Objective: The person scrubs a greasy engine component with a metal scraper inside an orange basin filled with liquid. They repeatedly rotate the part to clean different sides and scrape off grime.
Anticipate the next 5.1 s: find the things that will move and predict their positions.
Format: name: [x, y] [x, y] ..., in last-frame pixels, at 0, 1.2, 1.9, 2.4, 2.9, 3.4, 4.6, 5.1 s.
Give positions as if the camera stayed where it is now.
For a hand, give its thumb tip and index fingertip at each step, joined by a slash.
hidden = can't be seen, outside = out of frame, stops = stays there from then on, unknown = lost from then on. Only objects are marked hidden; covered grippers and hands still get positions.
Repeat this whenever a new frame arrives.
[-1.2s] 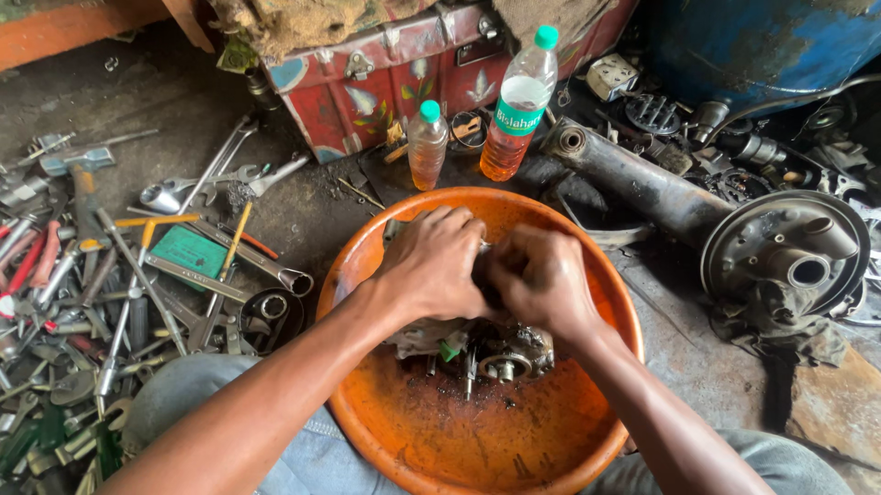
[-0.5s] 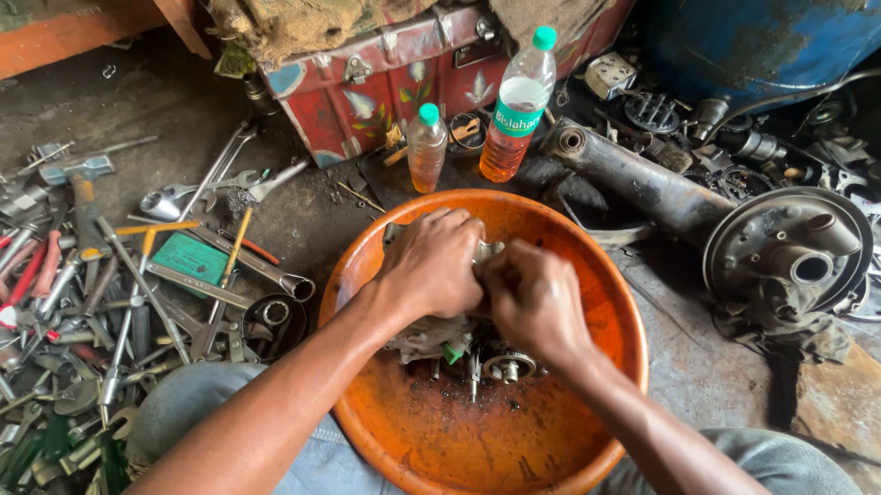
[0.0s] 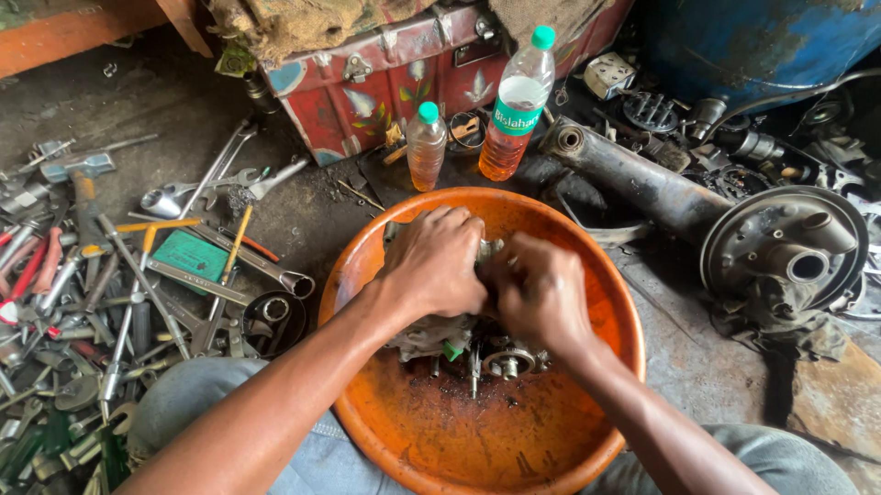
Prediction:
greasy metal engine cylinder head: [461, 320] [487, 314] [490, 304] [500, 301] [496, 299] [483, 297] [475, 300] [474, 300]
left hand: [473, 288]/[469, 242] [483, 345]/[472, 264] [485, 340]/[502, 273] [486, 333]/[496, 287] [490, 323]/[488, 276] [488, 306]/[508, 225] [516, 322]/[500, 197] [507, 306]/[503, 194]
right hand: [508, 259]/[501, 257] [506, 287]/[486, 290] [553, 237]/[552, 225] [551, 246]/[552, 235] [545, 251]/[544, 237] [511, 270]/[512, 267] [530, 270]/[526, 267] [543, 297]/[509, 262]

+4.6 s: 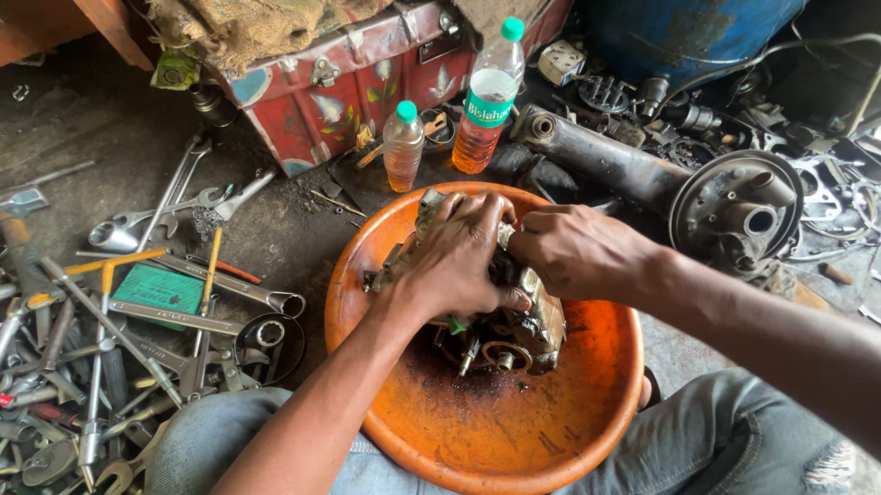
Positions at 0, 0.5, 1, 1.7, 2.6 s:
left hand: [524, 306]/[494, 190] [513, 293]/[498, 187] [511, 290]/[495, 192] [502, 297]/[502, 203] [523, 312]/[513, 224]
right hand: [532, 256]/[527, 253] [549, 279]/[512, 250] [545, 280]/[514, 254] [544, 289]/[519, 273] [546, 275]/[533, 275]

